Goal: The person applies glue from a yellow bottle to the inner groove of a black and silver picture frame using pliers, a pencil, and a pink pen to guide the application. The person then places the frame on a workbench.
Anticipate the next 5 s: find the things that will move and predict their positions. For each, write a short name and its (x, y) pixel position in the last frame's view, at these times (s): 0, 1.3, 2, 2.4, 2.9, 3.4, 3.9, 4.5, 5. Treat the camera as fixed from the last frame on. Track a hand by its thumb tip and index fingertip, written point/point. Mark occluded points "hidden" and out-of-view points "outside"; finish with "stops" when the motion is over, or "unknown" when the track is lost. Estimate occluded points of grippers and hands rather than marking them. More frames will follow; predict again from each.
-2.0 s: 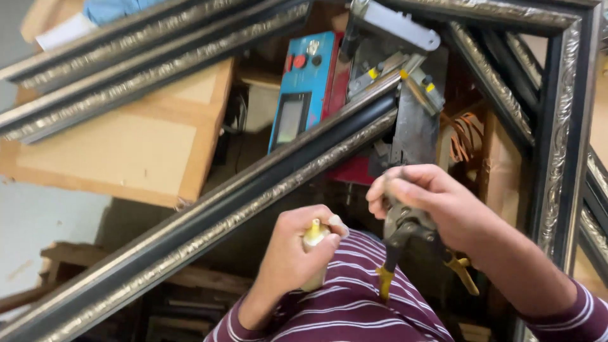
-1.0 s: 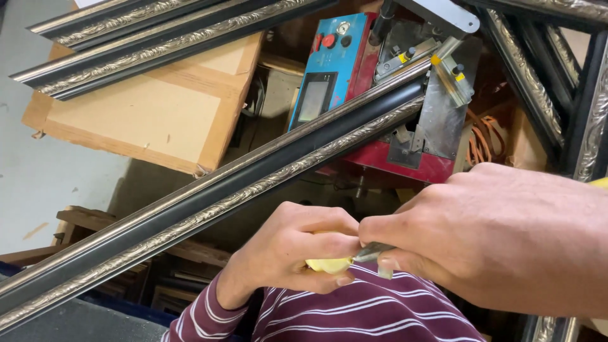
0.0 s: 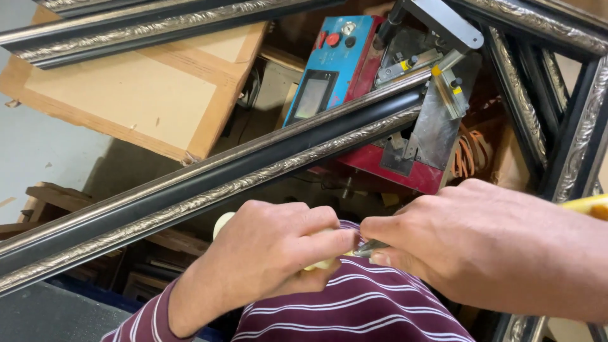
yellow glue bottle: (275, 242) (269, 289) (275, 290) (281, 290) (279, 261) (272, 250) (361, 235) (466, 237) (443, 253)
yellow-handled pliers: (451, 233) (459, 310) (450, 316) (442, 333) (440, 336) (412, 331) (459, 299) outside (592, 165)
left hand: (334, 253)/(339, 245) (338, 310)/(330, 307) (342, 301)/(326, 300) (336, 296)/(328, 295) (344, 272)/(329, 283) (329, 270)/(315, 285) (378, 217)/(372, 227) (485, 209)/(457, 227) (454, 213)/(459, 225)
right hand: (370, 264)/(407, 267) (363, 318)/(389, 324) (358, 310)/(386, 321) (356, 312)/(379, 325) (351, 318)/(359, 329) (341, 307)/(365, 327) (489, 247)/(474, 259) outside (577, 166)/(590, 159)

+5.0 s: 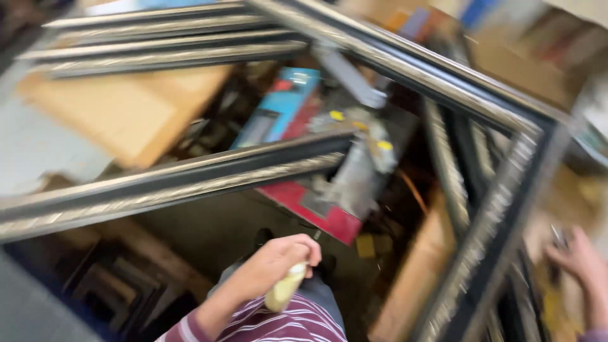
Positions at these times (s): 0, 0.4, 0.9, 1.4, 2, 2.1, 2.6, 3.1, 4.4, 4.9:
yellow glue bottle: (285, 287) (199, 261) (113, 246) (58, 253) (99, 250) (100, 251) (59, 246) (44, 213) hidden hidden
L-shaped black and silver frame section: (161, 187) (161, 187) (161, 187) (161, 187) (161, 187) (161, 187) (161, 187) (161, 187) (49, 226) (34, 237)
left hand: (309, 249)/(313, 263) (244, 210)/(251, 220) (170, 244)/(171, 219) (66, 207)/(101, 220) (97, 200)/(114, 215) (96, 202)/(114, 217) (28, 186)/(56, 209) (18, 169)/(45, 180) (159, 224)/(147, 171) (140, 228)/(134, 170)

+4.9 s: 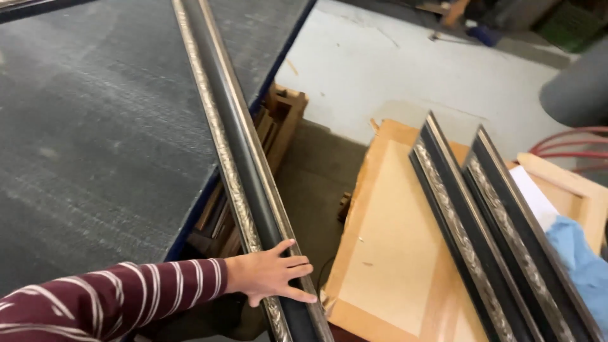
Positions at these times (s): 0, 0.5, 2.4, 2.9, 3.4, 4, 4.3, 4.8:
L-shaped black and silver frame section: (237, 157) (234, 139) (200, 111) (164, 171) (195, 185) (161, 229) (148, 212) (140, 185)
left hand: (254, 306)/(319, 298) (251, 287)/(314, 285) (239, 273)/(286, 267) (199, 321)/(205, 274) (184, 312)/(176, 268) (149, 279)/(144, 251) (140, 249)/(137, 229) (140, 214)/(126, 199)

